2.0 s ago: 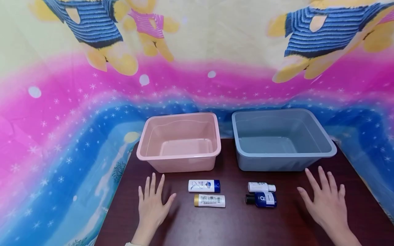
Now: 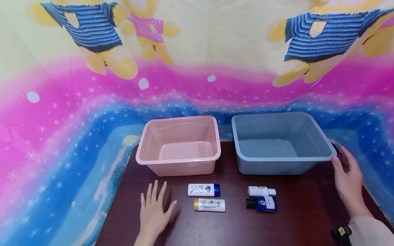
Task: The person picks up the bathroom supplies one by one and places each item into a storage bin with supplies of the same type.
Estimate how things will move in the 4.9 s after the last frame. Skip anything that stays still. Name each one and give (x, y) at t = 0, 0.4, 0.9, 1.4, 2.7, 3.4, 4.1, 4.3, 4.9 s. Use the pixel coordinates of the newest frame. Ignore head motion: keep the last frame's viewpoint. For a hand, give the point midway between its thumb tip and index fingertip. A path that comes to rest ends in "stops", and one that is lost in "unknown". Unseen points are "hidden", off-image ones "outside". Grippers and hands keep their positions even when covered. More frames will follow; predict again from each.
left hand: (172, 193) (174, 194) (180, 193) (190, 194) (211, 203) (220, 200) (240, 206) (246, 204) (261, 207)

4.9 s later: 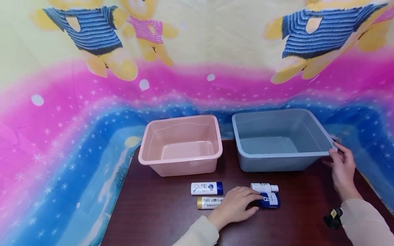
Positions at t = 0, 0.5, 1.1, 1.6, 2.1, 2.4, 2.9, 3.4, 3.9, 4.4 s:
left hand: (263, 203) (273, 206) (275, 206) (277, 204) (278, 201) (277, 202) (275, 202) (276, 203) (279, 206) (280, 200)

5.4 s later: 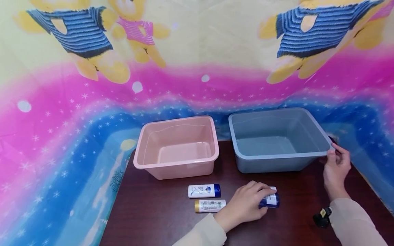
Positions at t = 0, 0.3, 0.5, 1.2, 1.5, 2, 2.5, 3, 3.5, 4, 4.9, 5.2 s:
dark blue bottle with black cap: (267, 200) (268, 199) (270, 198) (273, 185) (274, 182) (277, 179) (278, 171) (275, 165) (275, 158) (274, 150) (265, 143) (265, 141)
left hand: (275, 200) (277, 198) (279, 198) (283, 184) (284, 181) (288, 178) (289, 170) (286, 164) (286, 158) (284, 150) (274, 142) (274, 141)

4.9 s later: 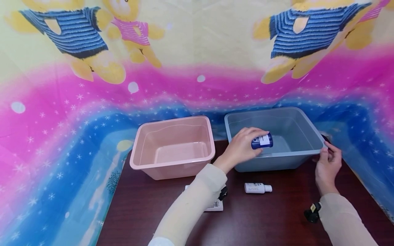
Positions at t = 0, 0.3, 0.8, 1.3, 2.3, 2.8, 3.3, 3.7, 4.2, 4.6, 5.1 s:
dark blue bottle with black cap: (260, 141) (260, 140) (259, 139) (257, 136) (257, 134) (256, 136) (256, 136) (256, 135) (252, 149) stops
left hand: (269, 141) (268, 139) (267, 139) (264, 137) (263, 136) (262, 138) (261, 137) (261, 135) (262, 134) (263, 134) (265, 137)

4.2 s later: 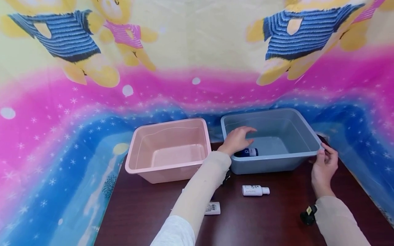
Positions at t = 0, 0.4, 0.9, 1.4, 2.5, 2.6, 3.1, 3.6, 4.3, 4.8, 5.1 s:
left hand: (259, 136) (259, 136) (261, 139) (269, 153) (269, 183) (269, 185) (269, 191) (270, 192) (265, 188) (262, 187) (262, 186)

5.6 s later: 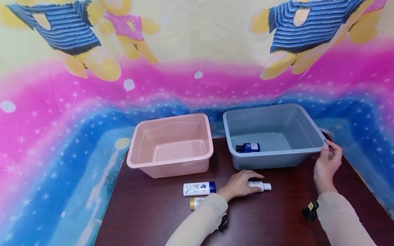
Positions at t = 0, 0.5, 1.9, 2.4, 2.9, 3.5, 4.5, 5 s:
small white bottle with white cap: (257, 186) (258, 185) (257, 185) (259, 185) (262, 185) (265, 184) (272, 182) (275, 180)
left hand: (265, 184) (264, 186) (263, 187) (265, 185) (269, 185) (272, 185) (279, 182) (282, 181)

